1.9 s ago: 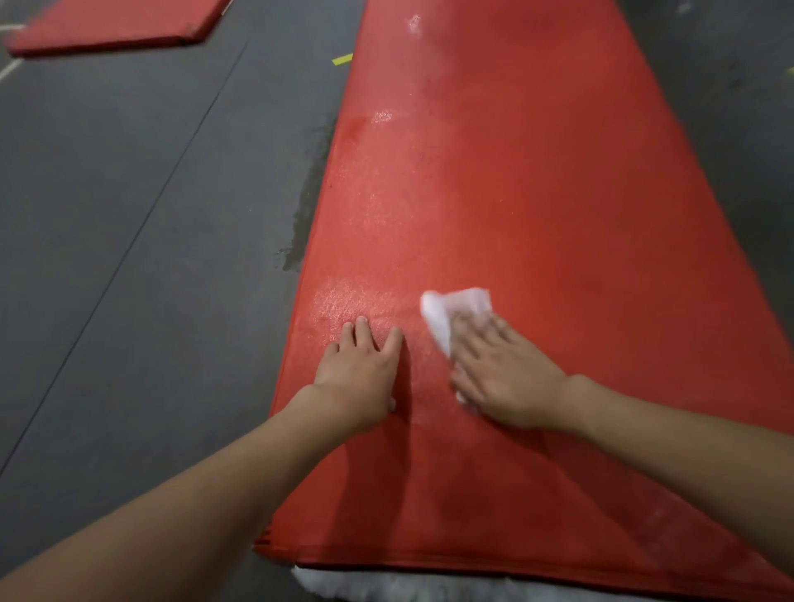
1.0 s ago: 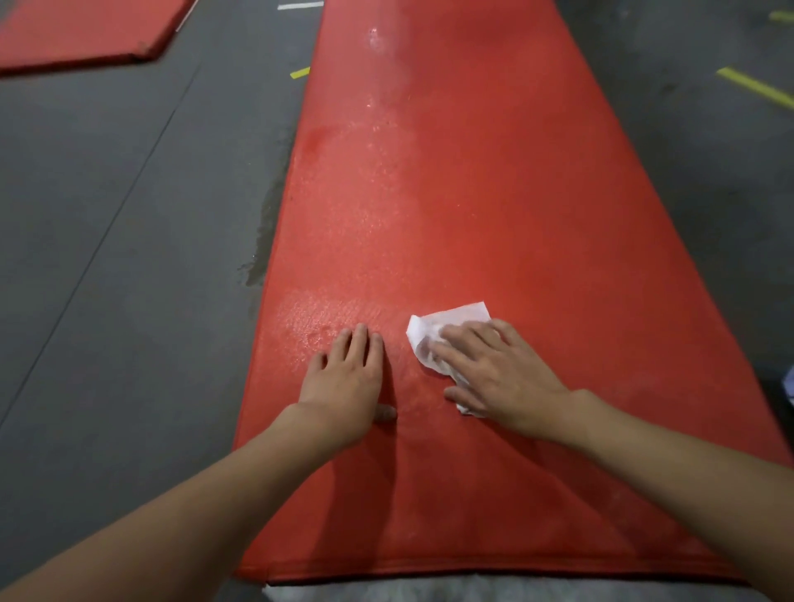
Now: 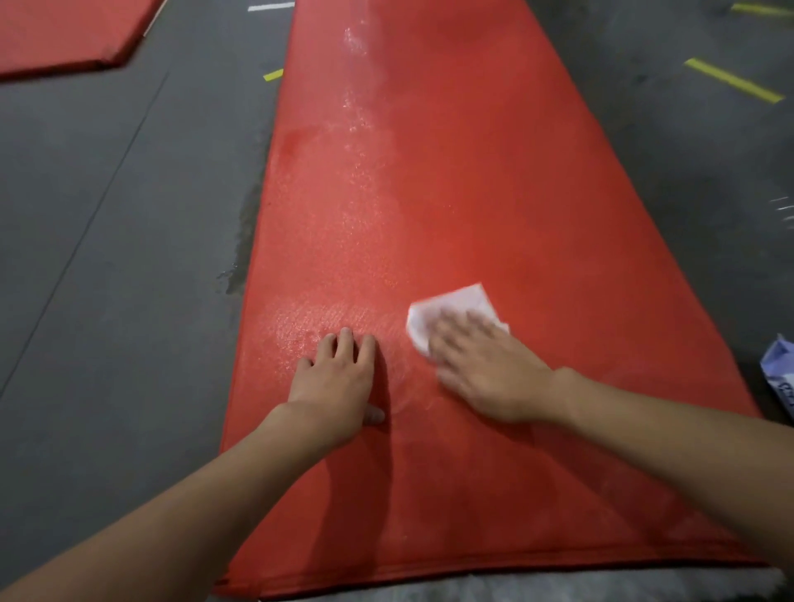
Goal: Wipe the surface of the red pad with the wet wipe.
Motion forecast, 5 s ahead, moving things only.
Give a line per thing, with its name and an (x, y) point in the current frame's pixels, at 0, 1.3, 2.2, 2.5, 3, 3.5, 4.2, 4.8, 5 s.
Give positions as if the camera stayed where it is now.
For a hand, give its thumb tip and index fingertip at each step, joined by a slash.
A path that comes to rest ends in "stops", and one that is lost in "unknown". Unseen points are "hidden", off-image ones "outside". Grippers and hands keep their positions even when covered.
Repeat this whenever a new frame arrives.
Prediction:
white wet wipe: (453, 318) (508, 309) (538, 345) (560, 346) (592, 314) (621, 330) (657, 303) (645, 269) (627, 280)
left hand: (383, 412)/(371, 328) (428, 415)/(428, 331) (454, 394)/(460, 318) (454, 395)/(461, 317) (481, 371)/(494, 318) (516, 361)/(514, 315) (528, 358)/(516, 321) (512, 367)/(489, 292) (512, 370)/(490, 295)
right hand: (437, 368)/(424, 329) (482, 350)/(474, 304) (523, 397)/(507, 355) (536, 396)/(523, 352) (573, 347)/(559, 308) (589, 362)/(581, 322) (625, 329)/(623, 290) (614, 292)/(610, 255) (612, 322)/(593, 277)

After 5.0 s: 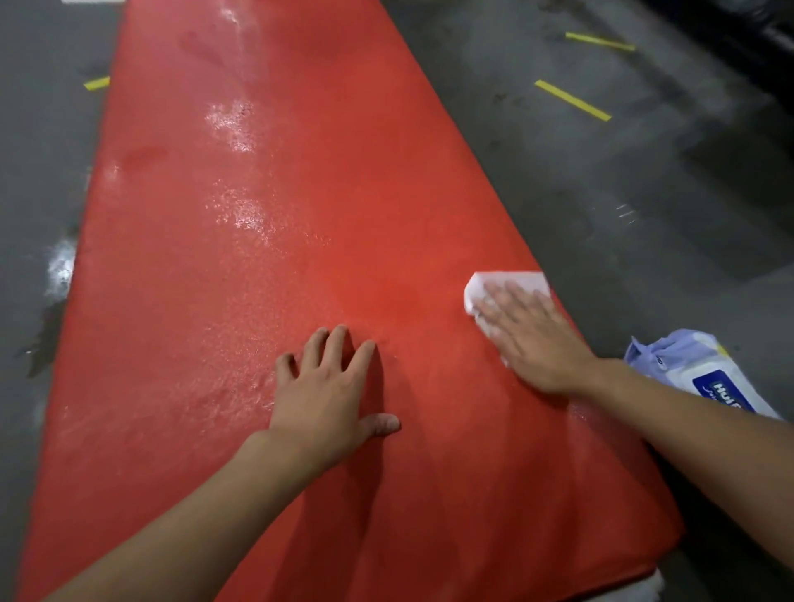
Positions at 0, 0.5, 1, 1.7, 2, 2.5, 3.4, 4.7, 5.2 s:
white wet wipe: (505, 298) (479, 305) (457, 308) (425, 306) (396, 329) (363, 337) (305, 329) (169, 390) (130, 367)
left hand: (402, 416)/(371, 333) (399, 415)/(369, 331) (357, 438)/(360, 333) (336, 441)/(308, 338) (336, 442)/(297, 363) (306, 469)/(257, 379) (219, 514)/(186, 390) (71, 474)/(88, 470) (49, 476)/(48, 454)
right hand: (497, 341)/(474, 297) (462, 341)/(439, 309) (448, 347)/(426, 311) (414, 341)/(394, 309) (389, 369)/(364, 335) (333, 383)/(319, 343) (273, 370)/(261, 329) (145, 455)/(123, 414) (96, 414)/(77, 375)

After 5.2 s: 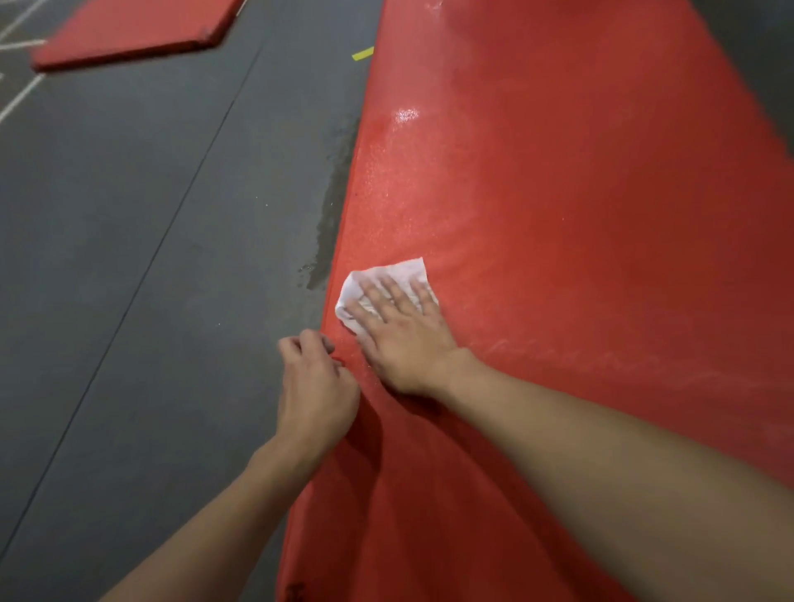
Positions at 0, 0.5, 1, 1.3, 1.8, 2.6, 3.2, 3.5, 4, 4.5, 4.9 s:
white wet wipe: (385, 297) (386, 354) (395, 379) (415, 368) (515, 328) (755, 293) outside outside (747, 325) (739, 295) (713, 300)
left hand: (329, 365)/(333, 348) (366, 330)/(371, 322) (372, 291)/(356, 312) (406, 311)/(384, 299) (475, 285)/(453, 241) (687, 364)/(658, 288) (659, 376)/(659, 289) (655, 373)/(647, 311) (617, 404)/(644, 315) (567, 408)/(610, 316) (553, 405)/(547, 293)
right hand: (360, 328)/(348, 294) (377, 306)/(344, 331) (421, 348)/(411, 343) (423, 365)/(414, 344) (574, 282)/(566, 294) (731, 293)/(709, 254) (766, 280)/(776, 243) (760, 288)/(761, 249) (710, 336)/(696, 292) (697, 290)/(696, 249) (665, 307)/(663, 265)

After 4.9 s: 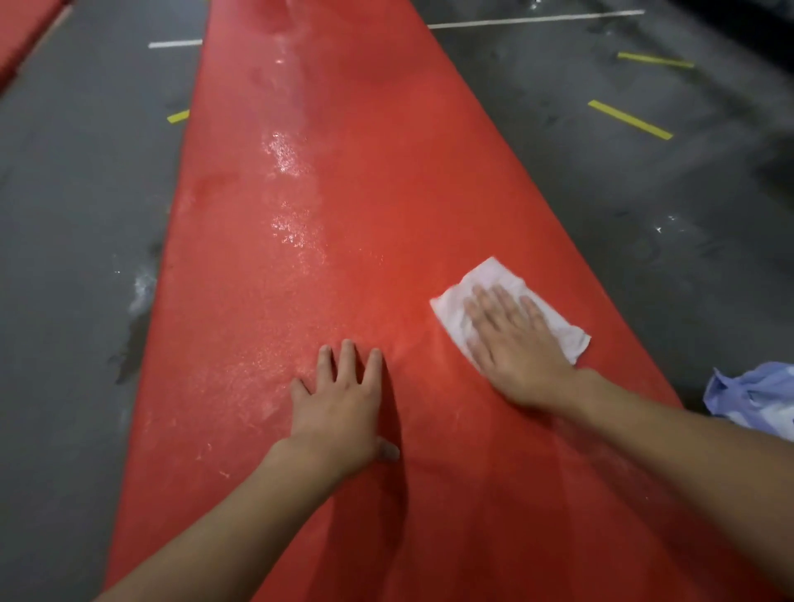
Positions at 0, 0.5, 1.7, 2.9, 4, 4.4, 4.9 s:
white wet wipe: (505, 320) (470, 339) (413, 334) (369, 328) (304, 359) (279, 388) (252, 353)
left hand: (396, 450)/(373, 340) (364, 447)/(345, 340) (368, 450)/(328, 352) (319, 454)/(277, 361) (241, 475)/(185, 409) (244, 475)/(184, 408) (241, 479)/(164, 423)
right hand: (473, 333)/(467, 295) (451, 354)/(432, 316) (382, 361)/(368, 322) (342, 351)/(321, 321) (269, 402)/(249, 366) (252, 434)/(223, 405) (208, 389)/(190, 355)

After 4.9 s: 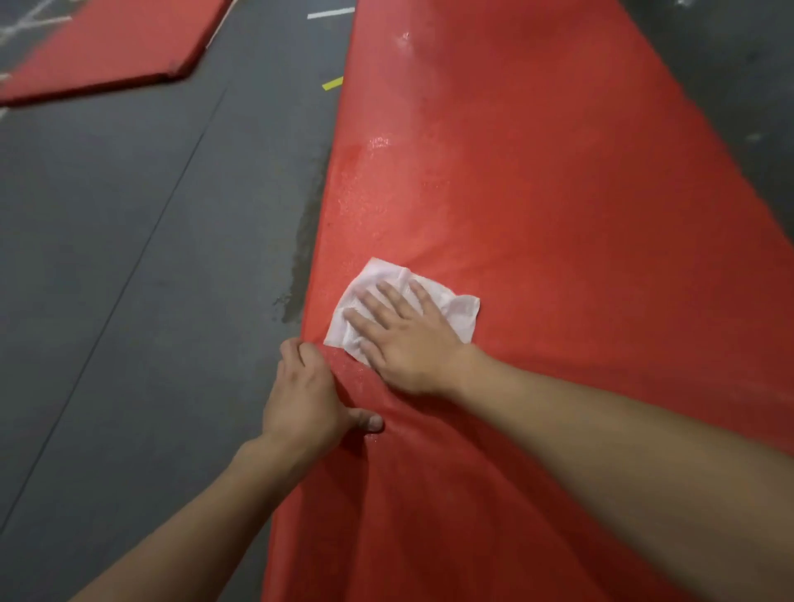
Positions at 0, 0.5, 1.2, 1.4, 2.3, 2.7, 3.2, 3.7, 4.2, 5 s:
white wet wipe: (399, 313) (369, 331) outside hidden hidden outside (661, 241) (747, 302) (706, 242) (706, 279)
left hand: (386, 426)/(324, 363) (358, 414)/(319, 350) outside/(96, 31) unknown
right hand: (362, 339)/(346, 306) (330, 366)/(306, 337) outside unknown

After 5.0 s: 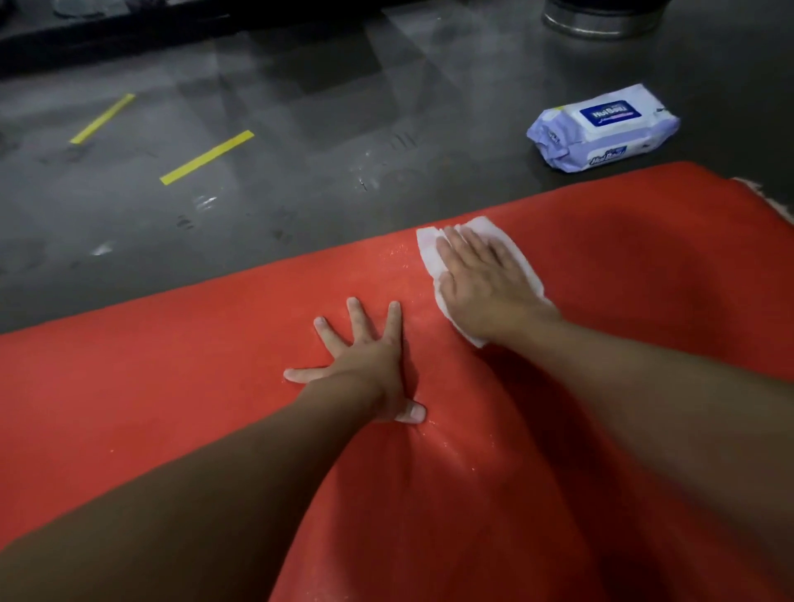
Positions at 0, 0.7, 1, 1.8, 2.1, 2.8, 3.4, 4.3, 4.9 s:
white wet wipe: (481, 278) (489, 308) (503, 310) (493, 378) (507, 393) (529, 420) (533, 484) (537, 568) outside
left hand: (423, 420)/(400, 302) (420, 417)/(388, 306) (424, 410)/(390, 333) (426, 463)/(386, 338) (433, 459)/(396, 361) (448, 570)/(407, 420) outside/(411, 459) outside/(429, 517) outside/(445, 572)
right hand: (448, 272)/(449, 235) (448, 306)/(448, 263) (463, 306)/(464, 261) (465, 397)/(445, 354) (468, 405)/(450, 356) (503, 429)/(467, 376) (500, 499)/(464, 440) (485, 588)/(461, 502) outside/(505, 535)

